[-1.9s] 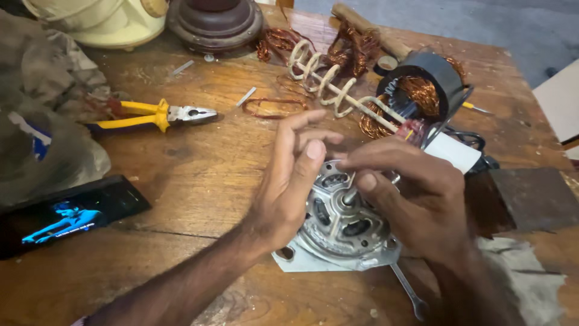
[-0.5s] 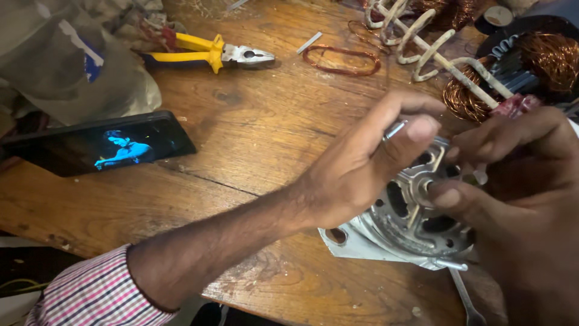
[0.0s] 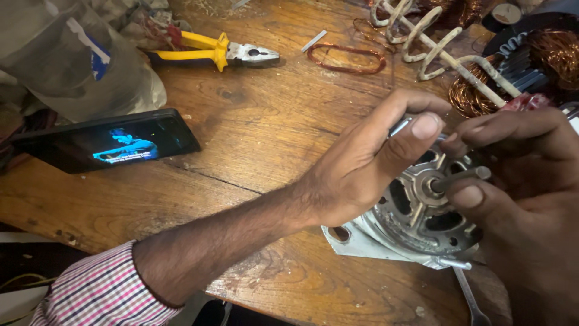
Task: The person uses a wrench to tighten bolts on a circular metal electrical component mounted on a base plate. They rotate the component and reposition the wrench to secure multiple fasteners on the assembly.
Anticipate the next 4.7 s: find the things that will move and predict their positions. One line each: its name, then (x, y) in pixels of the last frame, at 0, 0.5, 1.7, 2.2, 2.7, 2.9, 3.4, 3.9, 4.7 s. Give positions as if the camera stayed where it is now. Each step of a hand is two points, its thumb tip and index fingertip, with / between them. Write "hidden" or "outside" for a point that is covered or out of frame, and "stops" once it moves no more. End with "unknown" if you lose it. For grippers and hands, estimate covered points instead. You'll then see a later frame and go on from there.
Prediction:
round metal motor on base plate: (416, 206) (419, 203) (420, 208) (417, 203) (419, 203) (417, 204) (433, 214) (443, 212) (440, 210)
left hand: (418, 139)/(439, 116) (415, 135)/(434, 115) (416, 133)/(438, 119) (407, 124)/(438, 113) (409, 119)/(435, 115) (409, 124)/(438, 114) (439, 206)/(442, 166) (460, 200)/(491, 163) (449, 229)/(451, 181)
right hand: (454, 181)/(477, 136) (487, 161)/(451, 154) (453, 198)/(479, 185) (490, 193)/(463, 146) (482, 195)/(454, 160) (466, 191)/(444, 167) (538, 137)/(533, 132) outside (549, 113)/(557, 103)

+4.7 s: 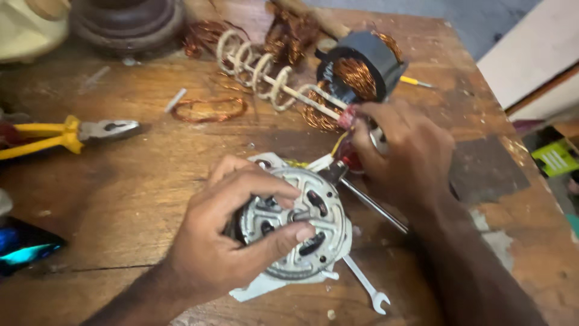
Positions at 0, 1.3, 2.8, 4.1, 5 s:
round metal motor on base plate: (294, 226) (282, 217) (277, 220) (293, 219) (284, 222)
silver open-ended wrench: (362, 279) (360, 266) hidden (382, 144) (408, 145)
left hand: (305, 240)/(294, 199) (283, 194)/(274, 192) (264, 213)/(267, 191) (300, 277)/(292, 191) (290, 223)/(276, 179)
right hand: (357, 120)/(360, 111) (347, 213)/(335, 213) (377, 154)/(382, 139) (369, 143)/(371, 128) (432, 152)/(417, 142)

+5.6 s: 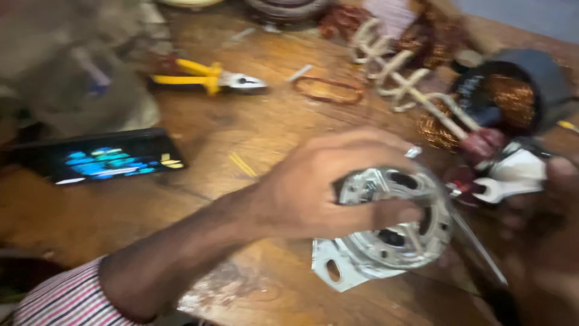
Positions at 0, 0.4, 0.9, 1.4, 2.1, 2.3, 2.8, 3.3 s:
round metal motor on base plate: (387, 222) (387, 213) (391, 205) (393, 206) (393, 205) (392, 205) (393, 205) (396, 209)
silver open-ended wrench: (523, 187) (553, 253) (431, 306) (424, 313) (412, 301) (411, 301) (410, 301) (418, 303)
left hand: (404, 230)/(403, 179) (402, 205)/(389, 168) (404, 182)/(396, 153) (401, 179)/(398, 151) (402, 176)/(395, 152) (402, 176)/(391, 150) (400, 174)/(390, 154) (411, 188)/(395, 152)
right hand: (559, 172)/(541, 168) (571, 296)/outside outside/(448, 308) outside/(436, 314) (396, 319)/(386, 315) (394, 314)/(383, 312) (390, 314)/(381, 307) (399, 311)/(410, 314)

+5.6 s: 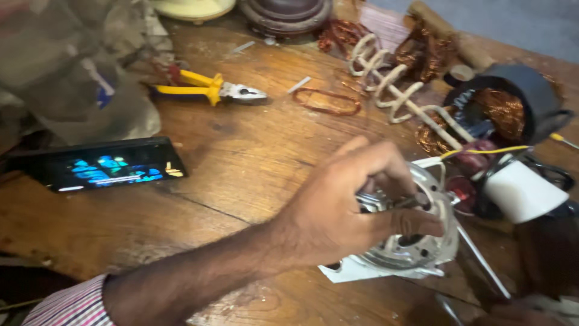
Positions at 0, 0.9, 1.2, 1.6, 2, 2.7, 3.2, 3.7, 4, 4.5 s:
silver open-ended wrench: hidden (455, 323) (450, 301) (491, 313) (531, 250) (471, 241) (470, 243) (477, 232) (461, 232) (467, 230)
left hand: (431, 239)/(409, 205) (415, 224)/(405, 196) (412, 223)/(401, 199) (417, 222)/(411, 193) (403, 211)/(435, 187) (390, 204)/(417, 200) (376, 206)/(418, 203) (384, 205)/(418, 202) (403, 209)/(425, 199) (392, 210)/(418, 200)

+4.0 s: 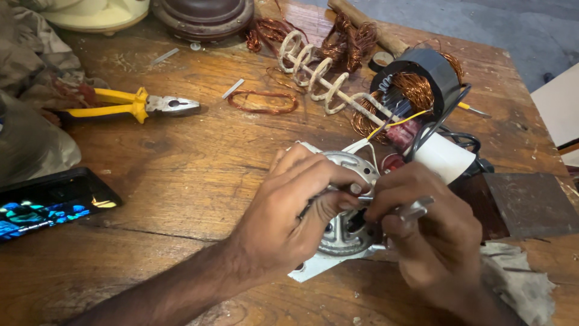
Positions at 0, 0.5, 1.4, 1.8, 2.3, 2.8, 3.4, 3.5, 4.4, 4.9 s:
silver open-ended wrench: (394, 207) (398, 204) (413, 197) (422, 175) (421, 175) (410, 182) (408, 197) (409, 197) (442, 243) (446, 231)
left hand: (343, 197)/(359, 184) (334, 199)/(354, 185) (353, 199)/(355, 194) (359, 199)/(357, 197) (364, 197)/(364, 197) (369, 209)/(354, 186) (365, 207)/(354, 189) (366, 207)/(356, 193) (356, 206)/(349, 184) (360, 201)/(373, 180)
right hand: (384, 215)/(375, 212) (385, 212)/(375, 208) (403, 203)/(388, 200) (421, 186)/(406, 185) (414, 188)/(407, 199) (409, 184)/(399, 187) (407, 186)/(399, 196) (407, 187)/(399, 197) (418, 235)/(436, 239) (420, 254)/(418, 234)

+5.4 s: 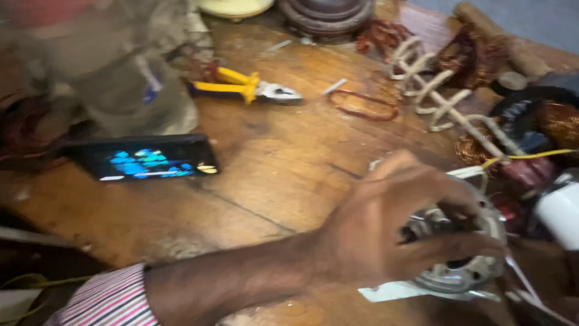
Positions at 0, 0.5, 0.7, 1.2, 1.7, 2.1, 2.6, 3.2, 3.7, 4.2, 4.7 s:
round metal motor on base plate: (448, 243) (445, 234) (441, 235) (441, 236) (445, 233) (445, 235) (447, 236) (446, 235) (449, 237) (442, 233) (440, 234)
silver open-ended wrench: (538, 306) outside outside (547, 319) (542, 298) (545, 309) (537, 311) (540, 319) (540, 323) (546, 301) (527, 312)
left hand: (489, 258)/(476, 223) (478, 244)/(448, 177) (473, 241)/(447, 178) (476, 236)/(445, 178) (478, 217)/(443, 170) (476, 223)/(448, 170) (477, 212)/(452, 166) (481, 210)/(448, 170) (486, 204)/(450, 167) (476, 200)/(456, 163) (468, 199)/(455, 164)
right hand: outside/(516, 313) outside outside (574, 281)/(554, 301) (551, 270)/(537, 249) (554, 283)/(530, 260) (569, 283)/(497, 280) (565, 290)/(499, 286) (566, 299)/(503, 285) (573, 274)/(511, 274) (543, 288)/(503, 268)

